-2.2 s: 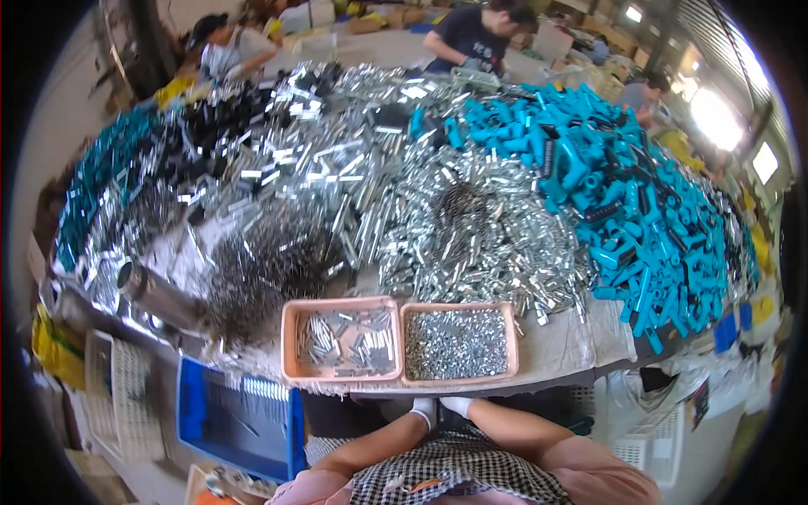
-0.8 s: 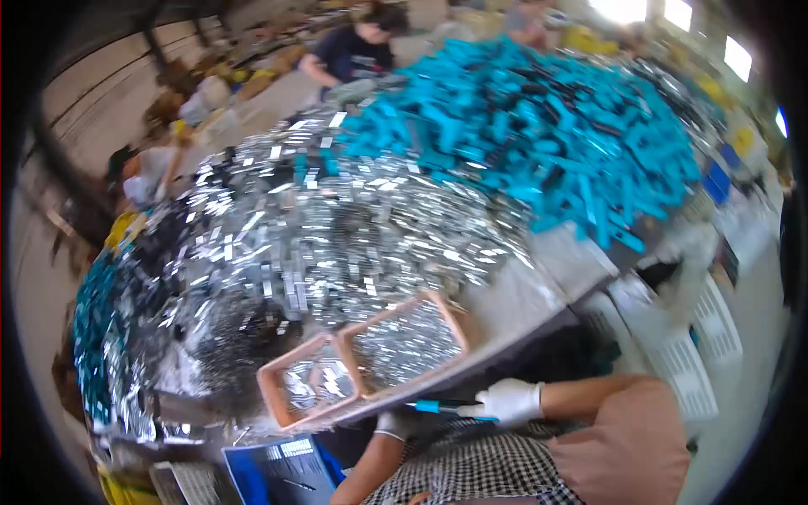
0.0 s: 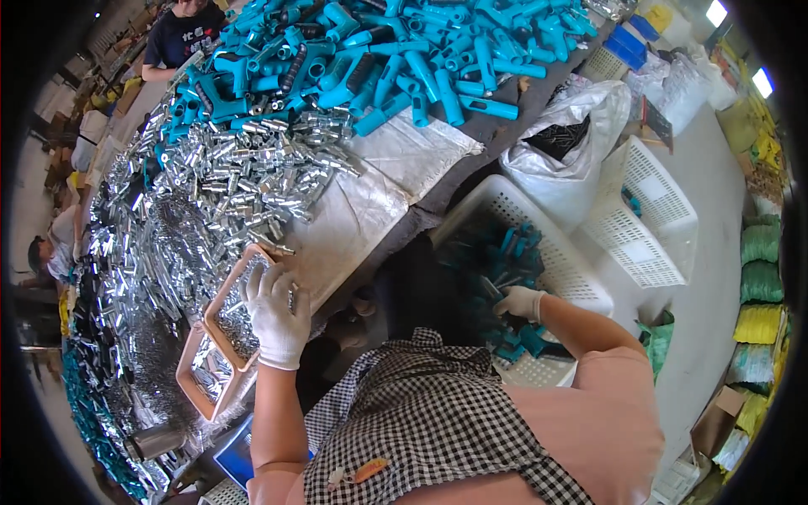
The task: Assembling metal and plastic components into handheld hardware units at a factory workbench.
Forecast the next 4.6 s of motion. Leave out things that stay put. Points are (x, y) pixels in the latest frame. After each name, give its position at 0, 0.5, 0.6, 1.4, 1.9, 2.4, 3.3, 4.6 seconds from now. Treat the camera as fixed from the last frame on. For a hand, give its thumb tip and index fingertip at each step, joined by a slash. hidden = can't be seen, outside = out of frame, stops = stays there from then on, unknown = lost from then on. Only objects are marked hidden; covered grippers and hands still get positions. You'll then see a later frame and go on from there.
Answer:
left hand: (299, 293)/(289, 277) (306, 284)/(278, 259) (315, 284)/(285, 260) (171, 284)/(160, 290) (172, 297)/(166, 297) (165, 270)/(160, 269) (168, 294)/(157, 273) (235, 357)/(204, 329)
right hand: (494, 312)/(494, 307) (413, 296)/(412, 288) (449, 325)/(447, 318) (406, 263)/(397, 257) (299, 348)/(291, 343) (278, 343)/(267, 340) (277, 362)/(258, 346) (294, 338)/(284, 329)

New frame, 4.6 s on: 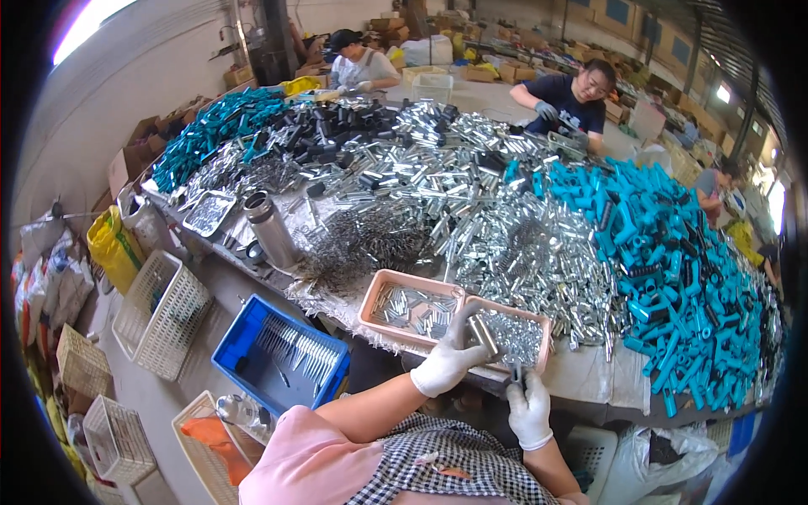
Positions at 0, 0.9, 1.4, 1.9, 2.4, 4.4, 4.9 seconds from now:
metal cylindrical core assembly: (518, 376) (518, 392) (529, 387) (505, 403) (487, 413) (463, 404) (493, 419)
short silver metal tube: (484, 335) (506, 376) hidden hidden hidden hidden hidden
left hand: (487, 351)/(482, 309) (518, 361)/(492, 376) (465, 280)/(455, 267) (477, 409)/(486, 388) (479, 424)/(470, 412) (322, 333)/(320, 338) (434, 360)/(432, 356)
right hand: (512, 387)/(512, 376) (511, 405)/(518, 379) (523, 397)/(531, 379) (505, 411)/(511, 395) (495, 418)/(489, 391) (461, 417)/(468, 403) (490, 431)/(503, 415)

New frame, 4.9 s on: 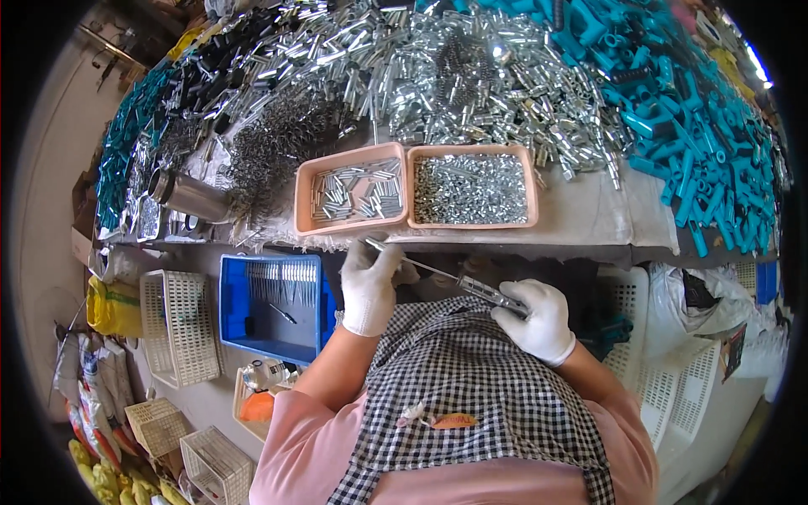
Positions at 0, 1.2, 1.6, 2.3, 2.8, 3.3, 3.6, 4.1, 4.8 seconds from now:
metal cylindrical core assembly: (495, 297) (513, 285) (576, 270) (610, 275) (572, 266) (496, 268) (493, 289) hidden hidden
teal plastic handle housing: hidden hidden hidden (639, 165) (508, 132) (416, 223) (432, 272) (462, 303) (476, 284)
left hand: (394, 245)/(391, 240) (470, 254)/(483, 259) (557, 220)/(561, 227) (632, 177)/(619, 157) (507, 154)/(513, 115) (405, 218)/(371, 176) (415, 270)/(412, 258) (442, 276)/(450, 289) (380, 197)/(387, 193)
right hand: (496, 312)/(504, 288) (509, 301)/(523, 275) (564, 285)/(581, 267) (599, 289)/(609, 275) (564, 281)/(572, 262) (493, 286)/(503, 262) (475, 302)/(482, 278) (451, 327)/(457, 287) (480, 310)/(491, 292)

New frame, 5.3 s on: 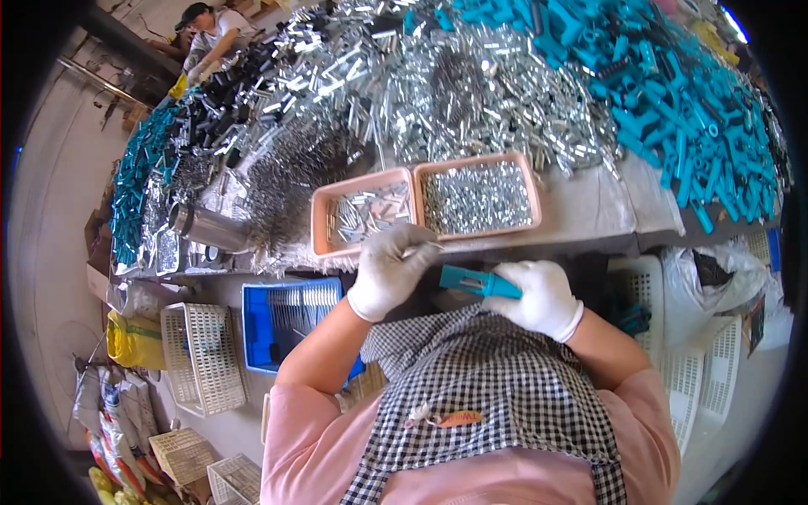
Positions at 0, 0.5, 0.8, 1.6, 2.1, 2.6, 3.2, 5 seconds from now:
teal plastic handle housing: (480, 283) (499, 300) (489, 304) (515, 265) (515, 263) (521, 288) (554, 240) (521, 296)
left hand: (431, 248)/(431, 241) (477, 312)/(473, 301) (476, 325)/(472, 290) (462, 208)/(450, 210) (485, 247)/(481, 238) (492, 303)/(500, 275) (498, 216)/(482, 208) (505, 309)/(502, 282)
right hand: (487, 307)/(496, 284) (491, 319)/(497, 292) (503, 325)/(501, 291) (535, 297)/(537, 260) (524, 286)/(528, 255) (527, 311)/(520, 278) (561, 278)/(559, 235) (532, 314)/(510, 285)

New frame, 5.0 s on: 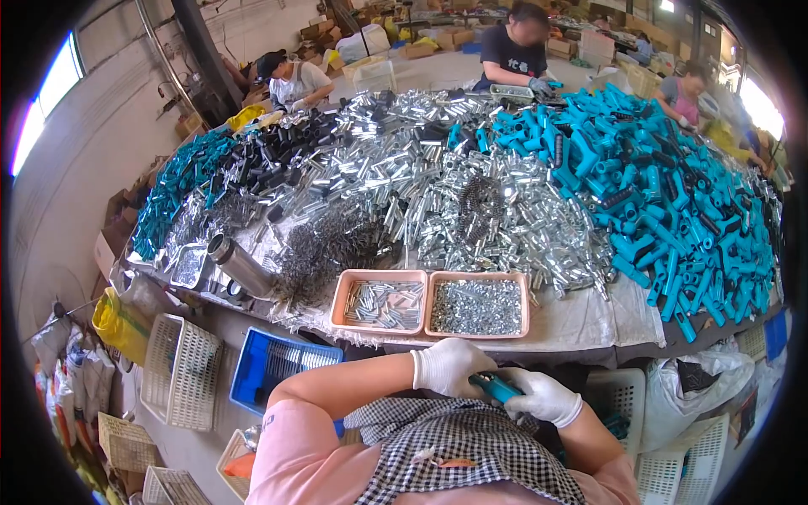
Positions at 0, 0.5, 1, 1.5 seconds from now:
teal plastic handle housing: (499, 389) (493, 393) (488, 333) (492, 252)
left hand: (483, 397)/(484, 375) (469, 400)/(468, 385) (468, 340)/(464, 326) (468, 222)/(465, 199)
right hand: (506, 405)/(492, 380) (496, 414)/(491, 375) (497, 353)/(494, 314) (503, 269)/(488, 261)

